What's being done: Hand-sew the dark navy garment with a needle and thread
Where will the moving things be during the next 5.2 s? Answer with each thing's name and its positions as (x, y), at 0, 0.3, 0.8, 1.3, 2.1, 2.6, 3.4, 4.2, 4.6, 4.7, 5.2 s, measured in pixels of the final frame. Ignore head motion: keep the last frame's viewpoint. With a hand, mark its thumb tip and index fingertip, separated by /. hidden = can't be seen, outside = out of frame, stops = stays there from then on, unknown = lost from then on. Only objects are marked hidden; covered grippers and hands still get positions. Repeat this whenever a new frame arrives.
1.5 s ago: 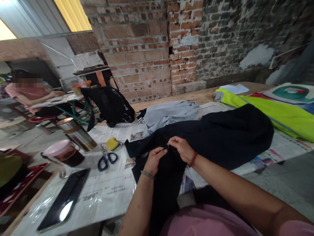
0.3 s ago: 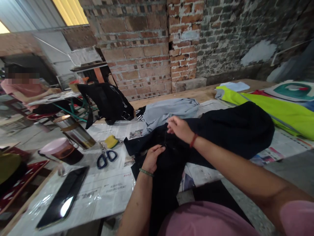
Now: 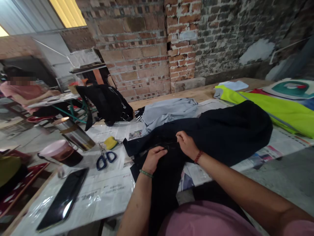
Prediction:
dark navy garment: (200, 134) (201, 131) (205, 135) (205, 140) (203, 138) (203, 136) (206, 140) (204, 142) (204, 142) (204, 138) (205, 139)
sewing needle with thread: (176, 136) (186, 135) (182, 138) (179, 162) (175, 165) (181, 156) (176, 153) (177, 116) (173, 124) (170, 142) (170, 152)
left hand: (168, 152)/(167, 151) (171, 154)/(172, 154) (173, 161)/(172, 162) (171, 162)/(172, 161) (173, 165)/(173, 162) (172, 166)/(173, 163) (172, 162)/(171, 159) (168, 162)/(166, 156) (168, 161)/(167, 158) stops
right hand: (179, 137)/(176, 137) (188, 137)/(185, 136) (185, 141)/(181, 141) (185, 164)/(180, 164) (179, 166)/(176, 172) (184, 156)/(183, 159) (177, 150)/(177, 151) (179, 116)/(180, 115) (174, 127)/(173, 127) (173, 141)/(170, 143) (175, 151)/(170, 153)

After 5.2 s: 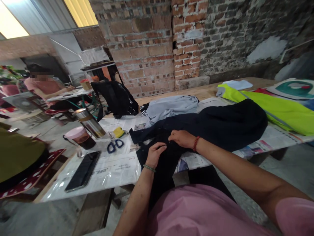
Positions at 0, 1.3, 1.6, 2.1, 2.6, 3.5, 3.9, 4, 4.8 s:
sewing needle with thread: (168, 140) (165, 144) (166, 135) (167, 141) (166, 140) (167, 132) (167, 110) (168, 107) (167, 148)
left hand: (166, 147)/(166, 145) (166, 147)/(166, 146) (165, 146)/(165, 144) (166, 147)/(166, 146) (165, 146)/(164, 144) (165, 146)/(164, 139) (165, 146)/(164, 140) (165, 146)/(164, 140) (165, 147)/(163, 145)
right hand: (172, 139)/(168, 141) (165, 142)/(167, 145) (168, 137)/(165, 137) (167, 140)/(166, 136) (170, 143)/(166, 141) (168, 128)/(169, 131) (168, 110)/(168, 109) (169, 106)/(169, 105) (169, 151)/(168, 155)

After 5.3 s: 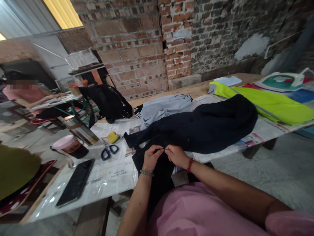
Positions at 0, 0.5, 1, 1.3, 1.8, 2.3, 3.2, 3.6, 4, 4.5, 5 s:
sewing needle with thread: (164, 149) (165, 145) (164, 146) (163, 147) (164, 146) (168, 136) (168, 120) (164, 143) (162, 145) stops
right hand: (166, 151)/(166, 155) (173, 136)/(168, 133) (167, 144)/(164, 141) (164, 148)/(164, 147) (165, 145)/(165, 146) (168, 133)/(170, 134) (170, 122)/(168, 122) (169, 143)/(163, 146) (168, 144)/(162, 148) (166, 146)/(162, 148) (165, 146)/(161, 149)

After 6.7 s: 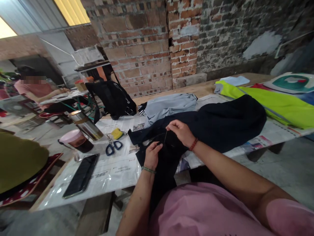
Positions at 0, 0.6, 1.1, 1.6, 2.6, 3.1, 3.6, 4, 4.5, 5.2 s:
sewing needle with thread: (166, 128) (172, 112) (184, 125) (186, 128) (182, 123) (173, 126) (155, 149) (155, 149) (157, 146) (155, 142)
left hand: (162, 145)/(161, 144) (160, 145)/(158, 143) (157, 143)/(156, 142) (156, 143)/(156, 140) (148, 144)/(148, 141) (147, 145)/(146, 144) (149, 148)/(149, 145) (150, 148)/(150, 146) (156, 150)/(156, 147) (155, 148)/(153, 144)
right hand: (169, 126)/(168, 128) (172, 112)/(172, 112) (185, 124)/(184, 126) (187, 130)/(184, 129) (183, 123)/(181, 124) (177, 125)/(174, 125) (158, 152)/(157, 155) (158, 152)/(157, 155) (159, 148)/(158, 148) (156, 143)/(155, 144)

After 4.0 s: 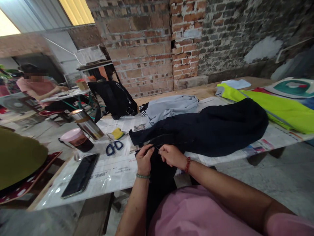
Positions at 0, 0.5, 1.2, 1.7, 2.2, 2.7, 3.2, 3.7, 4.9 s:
dark navy garment: (198, 130) (198, 130) (199, 129) (199, 129) (199, 130) (200, 130) (199, 129) (200, 128) (190, 139)
sewing needle with thread: (158, 149) (160, 147) (157, 143) (157, 134) (158, 121) (164, 107) (164, 106) (172, 111) hidden
left hand: (152, 148)/(153, 146) (158, 150)/(159, 148) (157, 148)/(155, 145) (156, 147)/(153, 144) (156, 148)/(154, 143) (156, 147)/(155, 142) (155, 145)/(155, 141) (166, 153)/(169, 148) (180, 180)/(181, 178)
right hand: (160, 153)/(159, 155) (161, 149)/(160, 149) (158, 144)/(157, 144) (157, 133)/(158, 134) (159, 122)/(159, 122) (163, 110)/(163, 110) (164, 108)/(163, 108) (172, 114)/(172, 114) unknown

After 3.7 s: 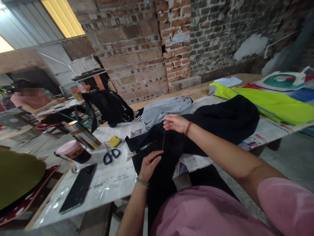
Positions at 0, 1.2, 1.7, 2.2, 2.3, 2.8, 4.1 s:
dark navy garment: (193, 130) (184, 142) (185, 142) (192, 133) (192, 133) (190, 132) (184, 127)
sewing needle with thread: (165, 116) hidden hidden hidden (225, 145) (190, 124) (176, 122)
left hand: (161, 158)/(164, 153) (177, 184)/(179, 182) (178, 185)/(179, 183) (156, 188)/(163, 183) (153, 187)/(160, 182) (134, 143)/(135, 140) (157, 129)/(159, 126)

